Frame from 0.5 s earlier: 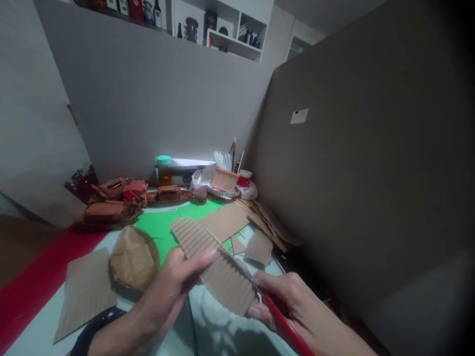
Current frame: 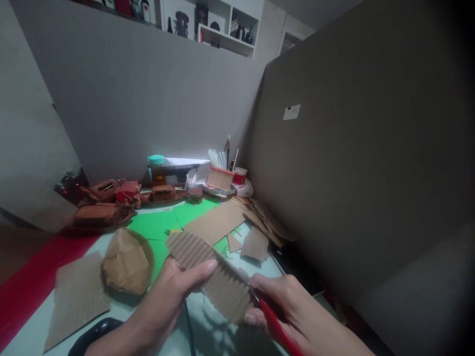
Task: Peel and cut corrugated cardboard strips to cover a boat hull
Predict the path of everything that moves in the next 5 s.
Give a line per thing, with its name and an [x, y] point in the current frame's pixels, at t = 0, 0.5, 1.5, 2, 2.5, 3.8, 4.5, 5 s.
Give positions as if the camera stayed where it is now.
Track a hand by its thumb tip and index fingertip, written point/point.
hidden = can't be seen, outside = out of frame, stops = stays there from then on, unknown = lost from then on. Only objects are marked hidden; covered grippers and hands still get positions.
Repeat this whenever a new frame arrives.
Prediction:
oval corrugated cardboard piece: [210, 274] [214, 283] [232, 325] [183, 325] [108, 281] [137, 270] [143, 291] [133, 287]
red-handled scissors: [258, 299] [260, 305] [266, 334] [257, 292] [252, 270] [248, 267] stops
brown cardboard boat hull: [128, 262] [128, 262] [128, 262] [128, 262] [128, 262] [149, 257] [140, 261] [138, 261]
left hand: [218, 258]/[218, 266] [225, 267]/[225, 266] [255, 338]/[259, 312] [199, 312]/[204, 282] [88, 239]/[99, 233] [126, 238]/[119, 225] [143, 248]/[142, 232] [130, 243]/[138, 233]
right hand: [241, 313]/[254, 319] [243, 316]/[255, 323] [252, 332]/[260, 341] unknown

